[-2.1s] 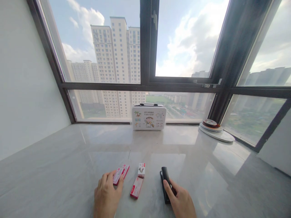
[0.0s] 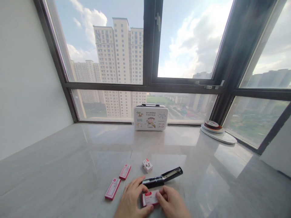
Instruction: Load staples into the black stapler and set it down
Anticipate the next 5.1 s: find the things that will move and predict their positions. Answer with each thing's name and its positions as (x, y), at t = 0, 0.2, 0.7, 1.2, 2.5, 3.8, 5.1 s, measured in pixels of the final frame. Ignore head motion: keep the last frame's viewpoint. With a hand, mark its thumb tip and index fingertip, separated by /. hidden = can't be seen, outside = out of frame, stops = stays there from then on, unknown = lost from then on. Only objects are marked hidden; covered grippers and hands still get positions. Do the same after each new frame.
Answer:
black stapler: (161, 179) (161, 179) (162, 180) (162, 180) (162, 180) (153, 178) (156, 177)
pink staple box with sliding tray: (151, 199) (153, 196) (148, 197) (148, 197) (154, 194) (126, 191) hidden
pink staple box: (125, 171) (125, 171) (125, 171) (125, 171) (125, 171) (125, 171) (140, 165)
left hand: (148, 208)/(148, 195) (143, 205)/(144, 194) (145, 205)/(145, 192) (144, 205)/(144, 193) (147, 189)/(149, 190) (128, 190)/(125, 193) (148, 177)/(148, 163)
right hand: (158, 190)/(161, 200) (161, 189)/(163, 198) (147, 179)/(146, 184) (146, 180)/(148, 182) (166, 190)/(173, 200) (152, 179)/(153, 174) (153, 171)/(153, 175)

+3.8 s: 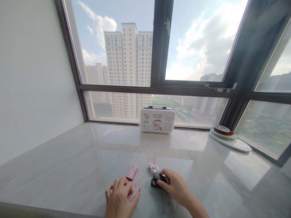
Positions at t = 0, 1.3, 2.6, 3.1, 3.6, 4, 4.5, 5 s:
black stapler: (160, 181) (163, 180) (129, 173) stops
pink staple box with sliding tray: (134, 192) hidden hidden (122, 179) stops
pink staple box: hidden hidden (116, 170) (113, 178) stops
pink staple box: (132, 172) (147, 167) (120, 164) stops
small white box: (154, 167) (155, 169) (126, 164) stops
left hand: (135, 191)/(132, 194) (155, 180)/(155, 166) (123, 175)/(126, 163) (118, 177)/(120, 165) outside/(160, 185) outside/(160, 192) outside/(161, 193) outside/(160, 193)
right hand: (160, 182)/(160, 178) (160, 174)/(160, 178) (128, 173)/(126, 166) (158, 176)/(156, 171) (178, 199)/(174, 181) (181, 198)/(177, 189) (183, 199)/(178, 192) (183, 198)/(178, 192)

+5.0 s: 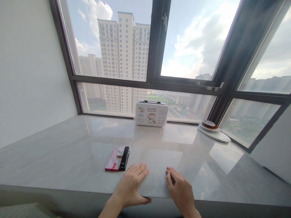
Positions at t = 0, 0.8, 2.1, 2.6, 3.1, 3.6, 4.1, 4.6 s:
left hand: (147, 206)/(151, 171) (148, 207)/(151, 171) (149, 206)/(152, 171) (148, 206)/(152, 171) (145, 197)/(151, 170) (147, 201)/(151, 170) (147, 203)/(151, 170) (147, 181)/(150, 164)
right hand: (169, 174)/(166, 170) (170, 174)/(166, 170) (169, 176)/(165, 166) (166, 175)/(165, 161) stops

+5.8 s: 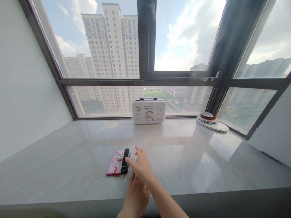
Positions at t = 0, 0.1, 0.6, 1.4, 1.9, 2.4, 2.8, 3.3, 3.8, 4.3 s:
black stapler: (126, 161) (125, 161) (149, 172) (158, 162) stops
pink staple box with sliding tray: (118, 168) (118, 168) (118, 168) (123, 171) (132, 174) (153, 176) (153, 176) (156, 176) stops
left hand: (148, 183)/(152, 169) (148, 191)/(151, 176) (151, 180)/(151, 166) (129, 181)/(127, 174) (131, 176)/(132, 174) (153, 186)/(151, 177) (152, 184)/(149, 177) (149, 183)/(147, 176) stops
right hand: (129, 159)/(136, 147) (124, 158)/(130, 148) (146, 163)/(144, 159) (170, 173)/(169, 170) (162, 176)/(159, 176) (158, 172)/(159, 177) (158, 169)/(162, 176) (162, 170)/(166, 175) (154, 178)/(151, 175) (159, 171)/(158, 173)

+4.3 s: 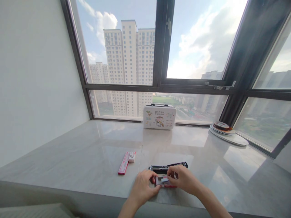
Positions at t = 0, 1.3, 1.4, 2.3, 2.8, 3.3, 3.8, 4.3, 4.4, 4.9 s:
black stapler: (168, 168) (169, 168) (169, 168) (170, 169) (160, 169) (174, 170) (171, 176) (166, 173) stops
pink staple box with sliding tray: (166, 182) (165, 183) (165, 183) (165, 183) (165, 183) (165, 183) (160, 180) (161, 179) (164, 183) (164, 183)
pink staple box: (123, 167) (123, 167) (123, 167) (123, 167) (123, 167) (123, 167) (123, 167) (123, 167) (123, 167) (128, 175)
strip of silver staples: (165, 179) (159, 168) (159, 168) hidden hidden hidden hidden hidden hidden hidden
left hand: (159, 187)/(158, 180) (156, 174)/(155, 172) (156, 175)/(155, 171) (157, 175)/(156, 171) (157, 176)/(154, 173) (157, 187)/(170, 178) (157, 191)/(162, 172) (157, 189)/(159, 166) (156, 184)/(156, 164) (129, 179)/(128, 166)
right hand: (170, 177)/(169, 179) (159, 169)/(157, 169) (158, 168)/(156, 169) unknown

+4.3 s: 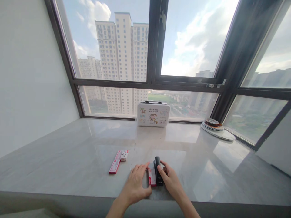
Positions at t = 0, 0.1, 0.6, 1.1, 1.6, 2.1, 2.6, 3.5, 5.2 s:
black stapler: (158, 170) (158, 171) (158, 171) (159, 171) (158, 171) (159, 171) (158, 171) (159, 172) (184, 170)
pink staple box with sliding tray: (152, 177) (155, 181) (155, 181) (155, 181) (155, 181) (155, 181) (155, 181) (155, 181) (182, 183)
pink staple box: (114, 167) (114, 167) (119, 175) (150, 175) (156, 178) (156, 178) (156, 178) (156, 178) (181, 181)
pink staple box: (118, 155) (118, 155) (118, 155) (118, 155) (118, 155) (116, 173) (152, 173) (153, 174) (178, 173)
small white box: (124, 155) (124, 155) (124, 155) (124, 155) (124, 155) (124, 155) (124, 155) (128, 155) (173, 161)
left hand: (149, 187)/(151, 164) (148, 182)/(148, 161) (120, 178)/(119, 165) (149, 183)/(148, 168) (144, 169)/(144, 160) (116, 179)/(113, 177) (155, 183)/(151, 169) (129, 152)/(125, 159) (177, 162)/(173, 177)
right hand: (160, 166)/(159, 162) (164, 165)/(162, 161) (170, 163)/(168, 161) (163, 169)/(161, 166) (164, 168)/(161, 164) (164, 169)/(161, 166) (162, 171)/(160, 167) (157, 188)/(162, 168) (183, 186)/(180, 178)

